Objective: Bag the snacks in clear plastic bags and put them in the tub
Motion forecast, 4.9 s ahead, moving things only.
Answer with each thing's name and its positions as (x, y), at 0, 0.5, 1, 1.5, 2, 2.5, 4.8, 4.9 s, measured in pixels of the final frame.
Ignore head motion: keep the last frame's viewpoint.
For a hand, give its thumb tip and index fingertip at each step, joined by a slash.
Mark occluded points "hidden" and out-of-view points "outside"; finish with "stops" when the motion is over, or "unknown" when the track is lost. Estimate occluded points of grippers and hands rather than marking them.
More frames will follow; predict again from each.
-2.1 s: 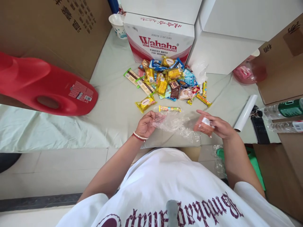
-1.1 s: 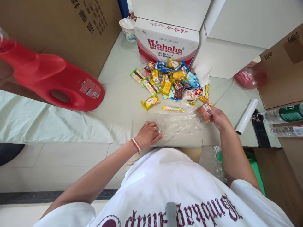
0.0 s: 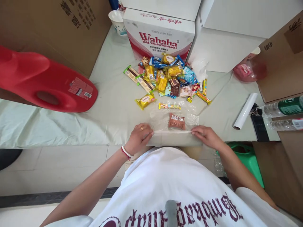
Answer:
reddish-brown snack packet: (177, 122) (177, 122) (176, 119) (175, 118) (176, 119) (182, 118) (247, 70) (247, 70)
clear plastic bag: (174, 121) (175, 120) (173, 118) (174, 118) (176, 119) (181, 118) (247, 70) (247, 70)
left hand: (152, 132)/(153, 134) (155, 119)/(160, 113) (170, 121)/(175, 119) (166, 112)/(169, 100) (160, 121)/(159, 114) (178, 115)/(180, 119) (136, 132)/(137, 129) (133, 134)/(135, 131)
right hand: (192, 132)/(189, 133) (177, 106)/(175, 99) (180, 125)/(177, 127) (181, 125)/(178, 112) (179, 124)/(172, 123) (185, 123)/(180, 120) unknown

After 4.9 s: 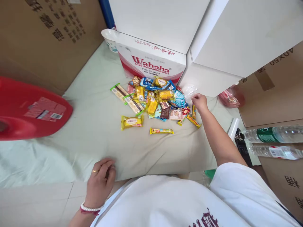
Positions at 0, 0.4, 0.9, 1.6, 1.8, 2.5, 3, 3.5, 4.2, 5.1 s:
clear plastic bag: (190, 93) (190, 95) (188, 99) (175, 129) (176, 128) (176, 140) (167, 146) (163, 146) (165, 145) (160, 146)
left hand: (112, 167)/(115, 163) (100, 184)/(106, 181) (92, 193)/(100, 190) (165, 142)/(164, 135) (166, 142)/(168, 138) (173, 145)/(171, 146) (167, 145)/(165, 151) (160, 139)/(154, 147) (163, 151)/(157, 153) (152, 148)/(149, 149)
right hand: (192, 98)/(192, 98) (192, 99)/(191, 99) (187, 99)/(190, 99) (181, 140)/(181, 143) (185, 134)/(185, 132) (179, 145)/(180, 145) (172, 151)/(173, 143) (168, 150)/(168, 144) (171, 146)/(171, 145) (171, 153)/(170, 154)

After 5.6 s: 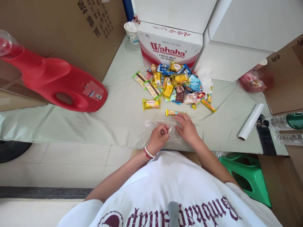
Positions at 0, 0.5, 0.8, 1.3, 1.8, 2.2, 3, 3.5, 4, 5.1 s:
clear plastic bag: (169, 131) (170, 132) (172, 131) (173, 135) (175, 132) (174, 136) (172, 135) (172, 132) (171, 131) (182, 132)
left hand: (167, 135)/(165, 135) (159, 136)/(161, 135) (169, 129)/(170, 124) (171, 119)/(170, 121) (164, 128)/(170, 127) (175, 126)/(176, 127) (176, 125)/(175, 127) (170, 124)/(168, 126) (148, 124)/(145, 126) (166, 122)/(169, 119)
right hand: (176, 126)/(174, 118) (178, 124)/(180, 126) (179, 125)/(181, 127) (182, 127)/(181, 130) (183, 127)/(183, 129) (183, 134)/(178, 130) (180, 137)/(175, 134) (180, 124)/(180, 126) (195, 126)/(195, 128) (197, 123)/(196, 126)

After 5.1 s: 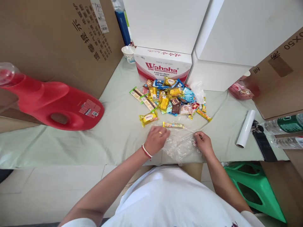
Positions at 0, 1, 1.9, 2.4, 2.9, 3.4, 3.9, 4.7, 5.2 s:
clear plastic bag: (180, 144) (176, 146) (173, 146) (171, 138) (166, 142) (174, 142) (175, 139) (249, 86) (241, 90)
yellow cake packet: (164, 102) (175, 115) (171, 144) (171, 144) (164, 142) (174, 142) (175, 139) (249, 85) (240, 89)
left hand: (164, 134)/(167, 132) (157, 163)/(163, 137) (152, 154)/(155, 154) (154, 138)/(145, 129) (152, 136)/(153, 136) (168, 140)/(168, 138) (175, 142)/(173, 140) unknown
right hand: (195, 133)/(194, 137) (173, 122)/(171, 114) (191, 152)/(188, 154) (167, 126)/(169, 120) (172, 151)/(162, 146) (183, 143)/(183, 135) (178, 142)/(174, 139) (251, 76)/(246, 82) (242, 80)/(240, 83)

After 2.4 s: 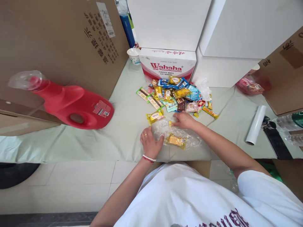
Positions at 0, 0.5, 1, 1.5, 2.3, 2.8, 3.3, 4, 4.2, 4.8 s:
clear plastic bag: (177, 135) (173, 140) (180, 139) (181, 136) (258, 80) (249, 84) stops
yellow cake packet: (176, 141) (171, 139) (180, 139) (181, 136) (258, 79) (248, 84) stops
clear plastic bag: hidden hidden hidden hidden hidden hidden (208, 96) (183, 136) (184, 134) (179, 132)
left hand: (160, 135)/(152, 127) (158, 134)/(159, 134) (174, 137)/(174, 135) (181, 139)/(179, 137) unknown
right hand: (173, 123)/(174, 118) (179, 148)/(168, 143) (189, 140)/(188, 132) (184, 139)/(180, 136) (259, 69)/(254, 76) (249, 74)/(248, 76) (211, 99)/(212, 100) (197, 135)/(196, 134) (199, 130)/(201, 132) (185, 134)/(185, 137)

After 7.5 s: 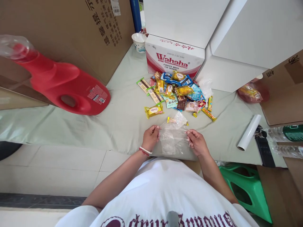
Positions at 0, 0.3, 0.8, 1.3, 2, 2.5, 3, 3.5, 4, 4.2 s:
clear plastic bag: (174, 136) (170, 138) (176, 140) (175, 141) (175, 141) (175, 141) (176, 133) (177, 135) (175, 138) (181, 137)
yellow cake packet with white label: (154, 110) (154, 110) (154, 110) (154, 110) (173, 134) (175, 136) (175, 136) (175, 136) (172, 137) (177, 135)
left hand: (161, 126)/(161, 130) (147, 124)/(147, 129) (162, 137)/(164, 132) (157, 139)/(158, 130) (163, 151)/(163, 134) (155, 157)/(160, 155) (155, 128)/(152, 124) (161, 127)/(158, 122) (154, 133)/(155, 132) (171, 137)/(176, 136)
right hand: (187, 131)/(187, 134) (192, 131)/(192, 134) (191, 132)/(191, 135) (191, 116)/(189, 114) (177, 137)/(171, 129) (194, 155)/(190, 152) (192, 120)/(191, 118) (172, 120)/(170, 121) (176, 147)/(166, 143) (174, 150)/(168, 146)

